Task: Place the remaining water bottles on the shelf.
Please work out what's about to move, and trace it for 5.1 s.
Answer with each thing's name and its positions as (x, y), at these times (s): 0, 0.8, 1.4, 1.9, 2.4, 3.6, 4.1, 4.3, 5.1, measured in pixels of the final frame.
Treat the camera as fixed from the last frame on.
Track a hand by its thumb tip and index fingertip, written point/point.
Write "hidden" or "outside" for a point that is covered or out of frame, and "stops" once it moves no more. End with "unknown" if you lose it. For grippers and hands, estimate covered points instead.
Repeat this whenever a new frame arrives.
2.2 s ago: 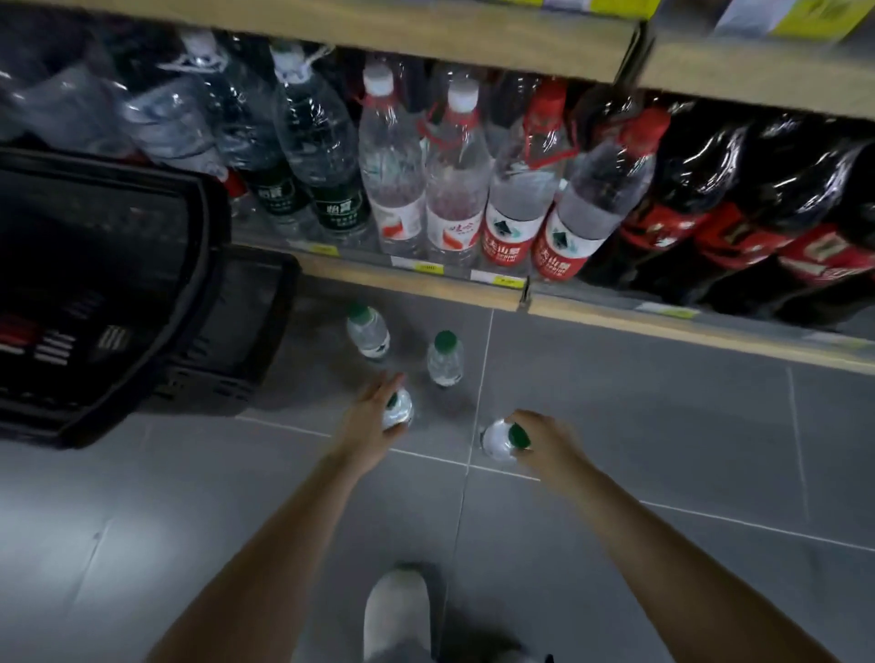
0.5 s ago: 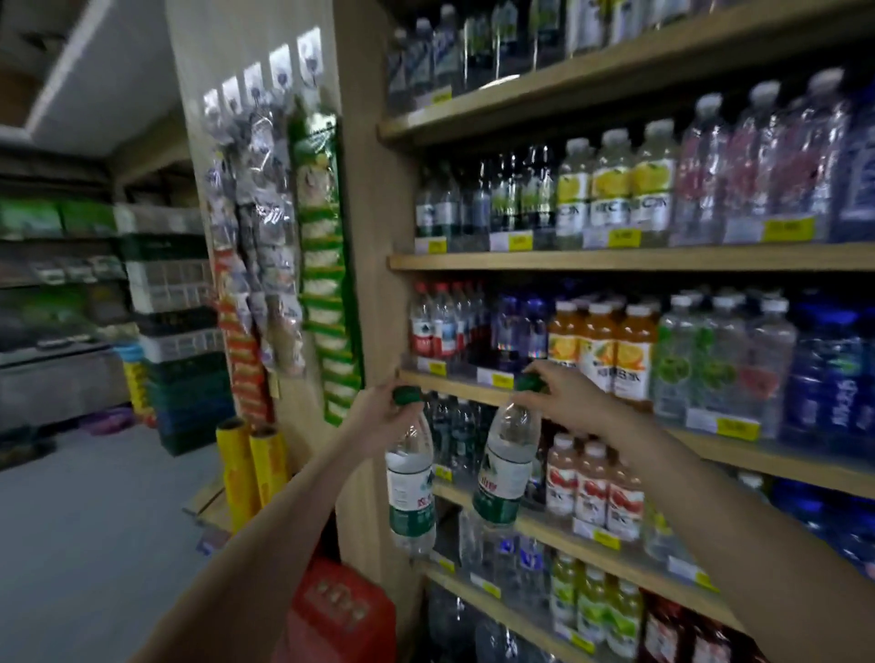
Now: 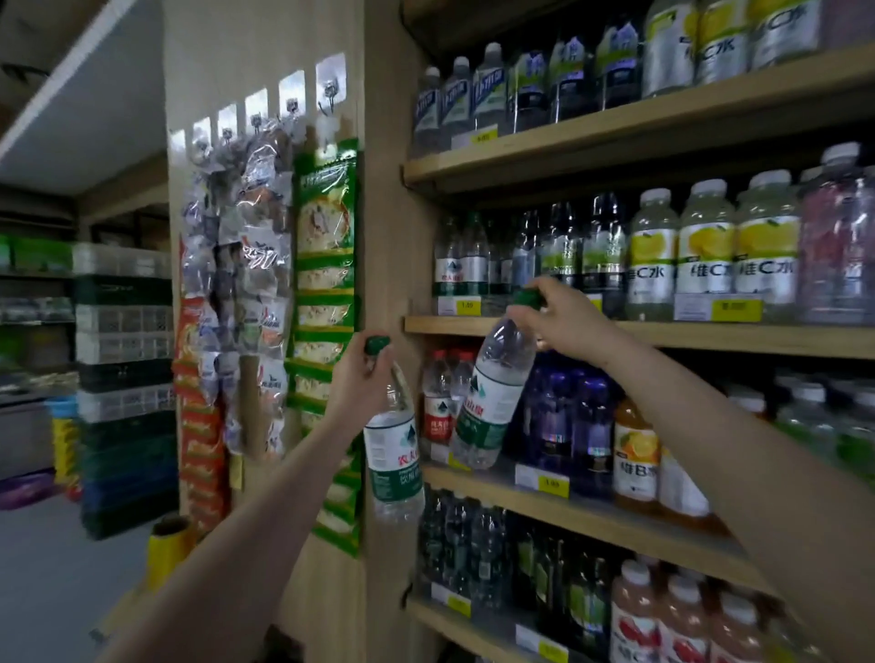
green-capped water bottle: (391, 433) (373, 311) (377, 311) (379, 312) (432, 276) (479, 260) (490, 261) stops
green-capped water bottle: (492, 384) (427, 245) (432, 264) stops
left hand: (388, 344)/(387, 337) (365, 242)/(364, 235) (370, 245)/(368, 237) (372, 246)/(371, 238) (406, 204)/(406, 195) (463, 287)/(461, 276) (491, 287)/(478, 273) (491, 288)/(480, 279) (526, 393)/(526, 383)
right hand: (503, 304)/(514, 297) (415, 198)/(430, 184) (413, 221)/(428, 204) (421, 239)/(442, 207) (414, 282)/(417, 260) (470, 262)/(487, 236) (535, 298)/(536, 291) (539, 300)/(537, 295) (576, 432)/(580, 395)

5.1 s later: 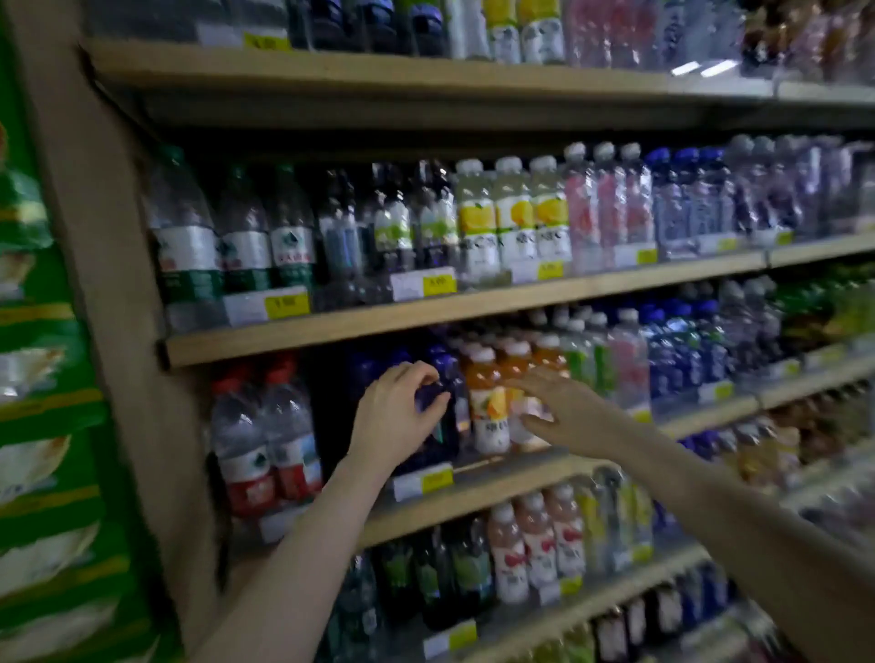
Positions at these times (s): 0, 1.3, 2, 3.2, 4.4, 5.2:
green-capped water bottle: hidden outside outside outside outside (258, 360)
green-capped water bottle: hidden outside outside outside (777, 566) (357, 234)
left hand: (445, 392)/(435, 380) outside outside outside (678, 607)/(652, 593) (223, 230)/(204, 224)
right hand: (518, 412)/(498, 374) outside outside outside (731, 489)/(727, 478) (363, 146)/(362, 128)

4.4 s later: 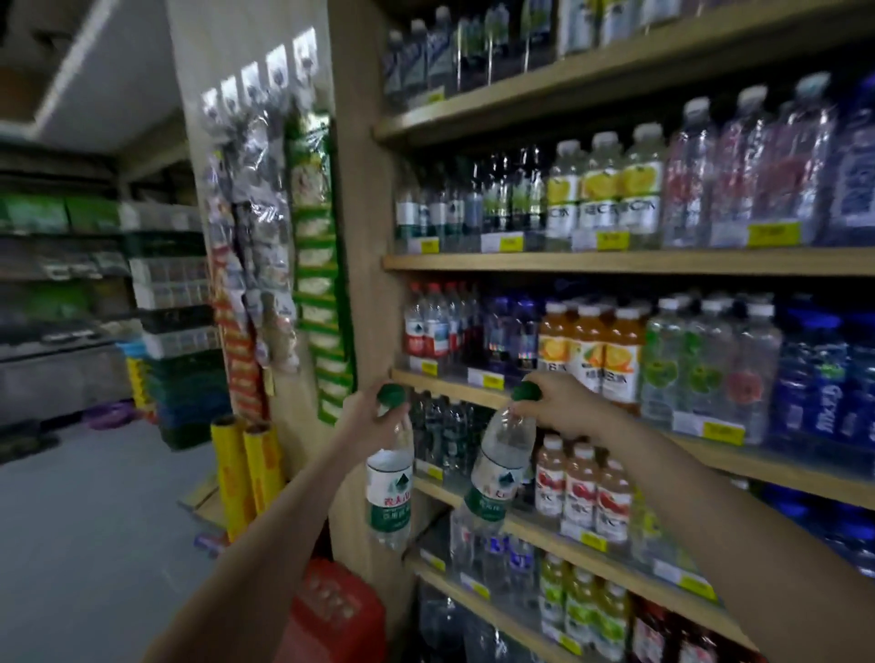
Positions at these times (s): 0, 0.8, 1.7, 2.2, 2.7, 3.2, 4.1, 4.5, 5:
green-capped water bottle: (390, 468) (364, 265) (368, 230) (370, 232) (372, 233) (374, 231) (440, 186) (442, 200) (445, 202)
green-capped water bottle: (500, 461) (419, 213) (420, 203) (427, 206) stops
left hand: (402, 405)/(397, 394) (361, 212)/(357, 210) (370, 181)/(366, 171) (372, 183)/(369, 173) (371, 184)/(369, 174) (373, 180)/(370, 172) (417, 226)/(404, 200) (417, 228)/(409, 202) (405, 231)/(409, 218)
right hand: (503, 405)/(518, 405) (414, 169)/(431, 154) (408, 161)/(416, 150) (413, 189)/(424, 160) (414, 217)/(426, 171) (407, 210)/(422, 180) (426, 202)/(449, 191) (428, 216)/(455, 203) (423, 227)/(446, 217)

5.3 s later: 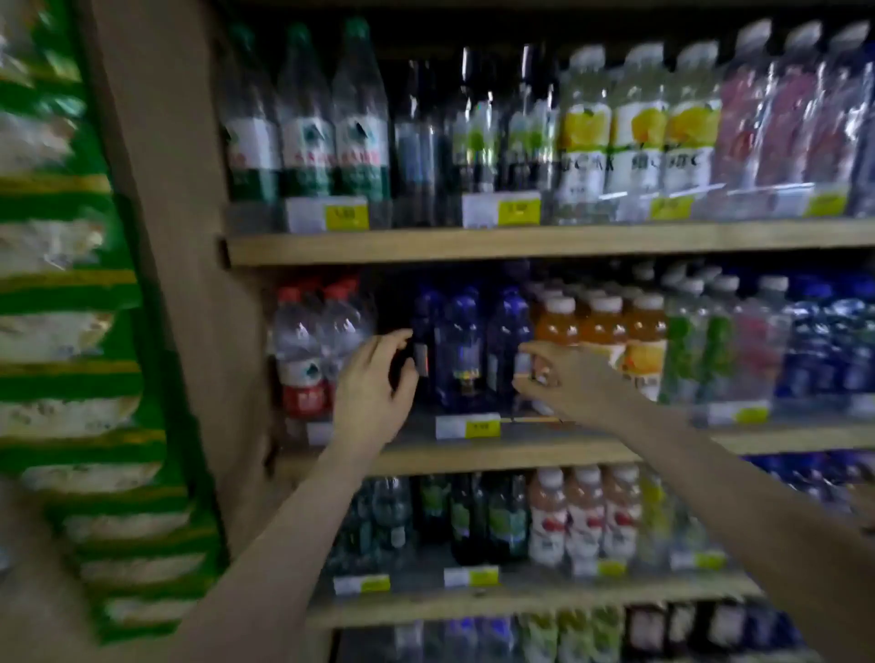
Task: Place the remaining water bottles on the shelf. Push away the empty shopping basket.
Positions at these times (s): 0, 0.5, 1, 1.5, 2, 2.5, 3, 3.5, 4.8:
left hand: (407, 358)/(408, 331) outside outside outside outside unknown
right hand: (513, 381)/(516, 347) outside/(652, 654) outside outside outside outside unknown

